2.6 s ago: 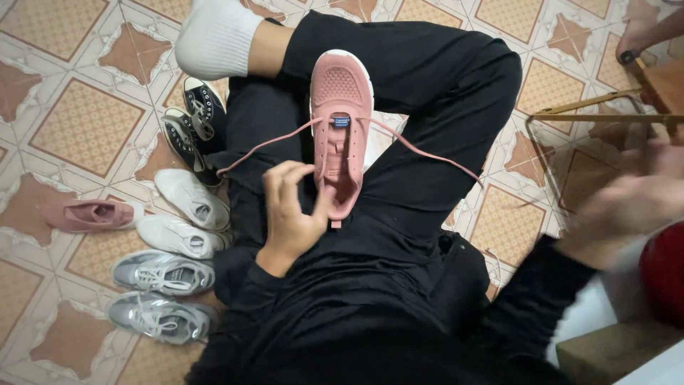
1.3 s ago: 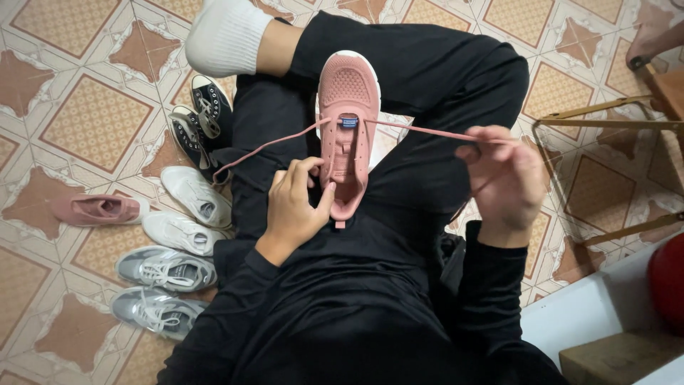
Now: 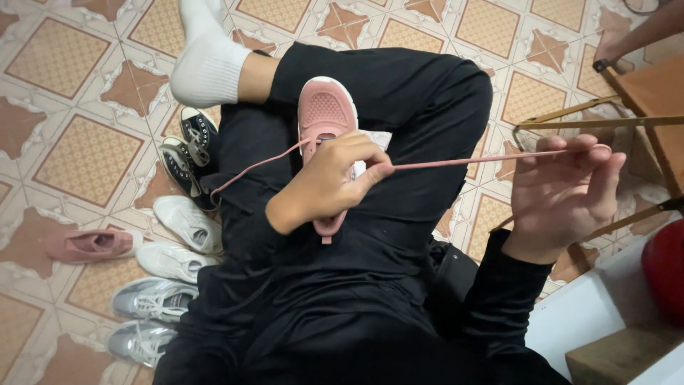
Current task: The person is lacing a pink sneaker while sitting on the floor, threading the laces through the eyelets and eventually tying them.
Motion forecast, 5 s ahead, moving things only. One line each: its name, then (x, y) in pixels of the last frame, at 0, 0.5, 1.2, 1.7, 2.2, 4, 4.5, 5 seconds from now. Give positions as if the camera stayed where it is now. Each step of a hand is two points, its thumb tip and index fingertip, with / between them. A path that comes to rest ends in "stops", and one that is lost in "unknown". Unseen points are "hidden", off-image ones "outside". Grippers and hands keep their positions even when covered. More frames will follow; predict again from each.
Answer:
pink shoelace: (427, 165) (442, 187) (417, 198) (420, 186) (417, 176) (412, 179) (336, 149) (323, 148)
left hand: (386, 172)/(380, 172) (363, 196)/(356, 202) (326, 200)/(311, 217) (294, 157)/(292, 186) (299, 148)/(310, 170) (313, 165)/(304, 162) (319, 158)/(306, 144) (315, 159)/(305, 143)
right hand: (619, 160)/(602, 162) (616, 182)/(599, 200) (587, 195)/(536, 206) (633, 220)/(596, 245) (593, 218)/(600, 194) (664, 195)/(661, 194) (334, 156)/(340, 153) (323, 156)/(330, 155)

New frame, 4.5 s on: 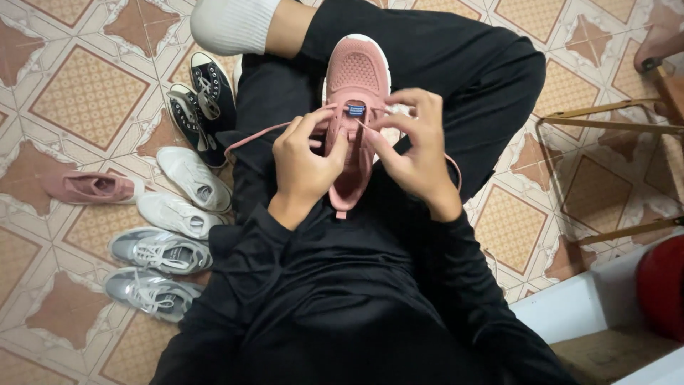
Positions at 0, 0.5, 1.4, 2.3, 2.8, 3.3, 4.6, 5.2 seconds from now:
pink shoelace: (369, 124) (353, 121) (345, 117) (341, 112) (329, 110) (328, 113) (328, 118) (317, 115)
left hand: (347, 131)/(335, 114) (341, 132)/(333, 113) (336, 132)/(334, 115) (336, 121)/(335, 111) (309, 97)/(313, 99) (327, 134)/(320, 130) (336, 120)/(334, 111) (300, 110)/(306, 119)
right hand: (364, 131)/(371, 129) (351, 130)/(358, 129) (350, 125)/(351, 123) (345, 121)/(347, 115) (345, 122)/(352, 125) stops

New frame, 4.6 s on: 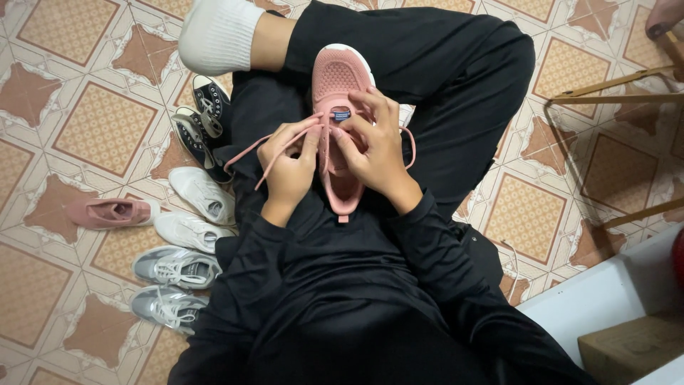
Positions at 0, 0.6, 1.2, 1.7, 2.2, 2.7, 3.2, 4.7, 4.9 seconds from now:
pink shoelace: (312, 125) (301, 124) (294, 125) (303, 125) (303, 129) (299, 124) (300, 128) (298, 127) (305, 127)
left hand: (320, 126)/(318, 118) (282, 121)/(291, 128) (256, 118)/(268, 132) (318, 126)/(316, 115) (322, 129)/(319, 123) (283, 116)/(289, 122) (321, 125)/(317, 117) (282, 125)/(280, 124) (299, 129)/(294, 116)
right hand: (331, 130)/(341, 131) (332, 131)/(339, 131) (332, 131)/(339, 131) (333, 131)/(340, 132) (333, 130)/(341, 131) (332, 130)/(340, 131) (333, 131)/(340, 130) (342, 140)/(342, 128) (344, 140)/(348, 133)

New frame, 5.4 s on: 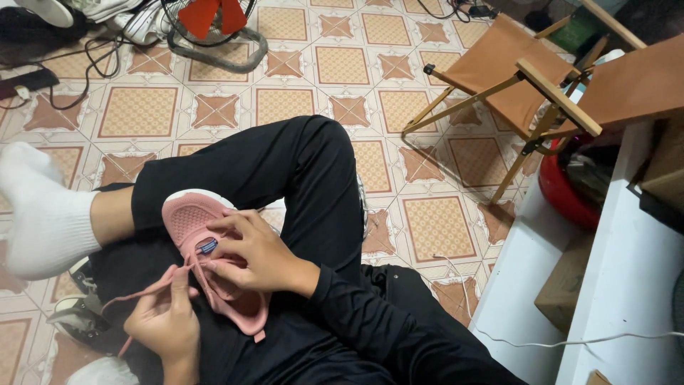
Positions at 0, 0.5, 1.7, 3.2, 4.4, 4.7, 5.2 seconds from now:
pink sneaker: (215, 259) (217, 260) (215, 261) (211, 262) (208, 270) (202, 263) (191, 263)
pink shoelace: (177, 273) (174, 273) (172, 272) (175, 272) (171, 277) (162, 277) (161, 273)
left hand: (182, 274)/(175, 269) (164, 276)/(158, 283) (171, 277)/(164, 273) (178, 277)/(174, 270) (176, 276)/(173, 269) (161, 277)/(161, 269) (163, 263)/(169, 264)
right hand: (214, 267)/(215, 258) (214, 267)/(217, 260) (212, 267)/(215, 260) (217, 262)/(222, 258) (215, 254)/(225, 248) (213, 250)/(212, 241) (206, 264)/(218, 249)

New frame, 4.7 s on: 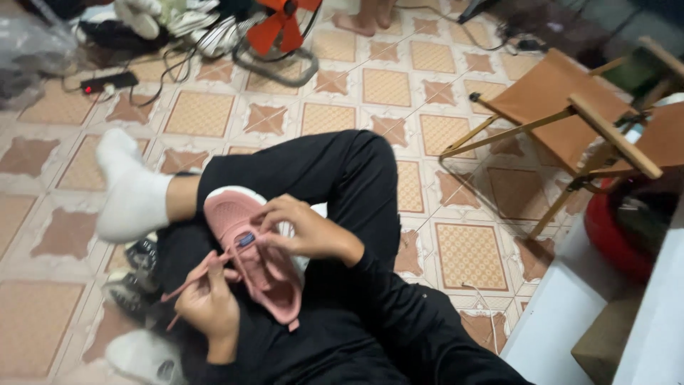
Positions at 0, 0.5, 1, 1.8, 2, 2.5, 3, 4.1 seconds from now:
pink sneaker: (253, 252) (243, 252) (268, 249) stops
pink shoelace: (218, 261) (219, 257) (234, 245) (246, 244) (245, 242) (237, 244) (233, 246) (230, 250)
left hand: (215, 262)/(215, 255) (222, 247)/(227, 250) (229, 236)/(235, 231) (263, 243)/(257, 242) (259, 239)/(259, 242) (227, 243)/(235, 246) (220, 247)/(228, 249) (214, 254)/(221, 254)
right hand: (264, 242)/(264, 235) (255, 255)/(267, 243) (279, 246)/(292, 238) (281, 232)/(290, 228) (278, 229)/(287, 226) (280, 231)/(284, 227) (280, 238)/(284, 227) (285, 230)/(287, 227)

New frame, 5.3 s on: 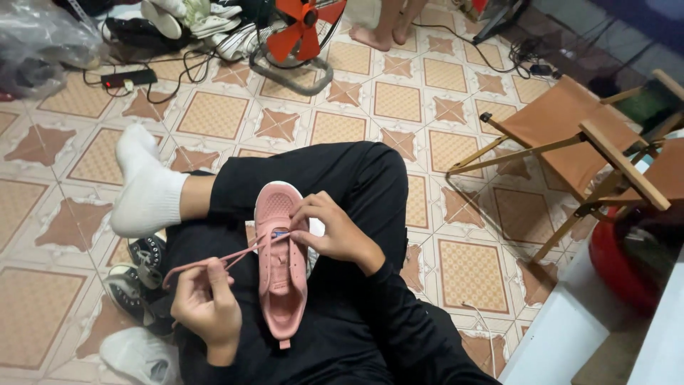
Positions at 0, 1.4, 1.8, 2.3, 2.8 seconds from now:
pink shoelace: (235, 256) (279, 239) stops
left hand: (216, 263)/(216, 266) (271, 241)/(273, 244) (268, 237)/(269, 251) stops
right hand: (296, 238)/(295, 231) (294, 253)/(305, 218) stops

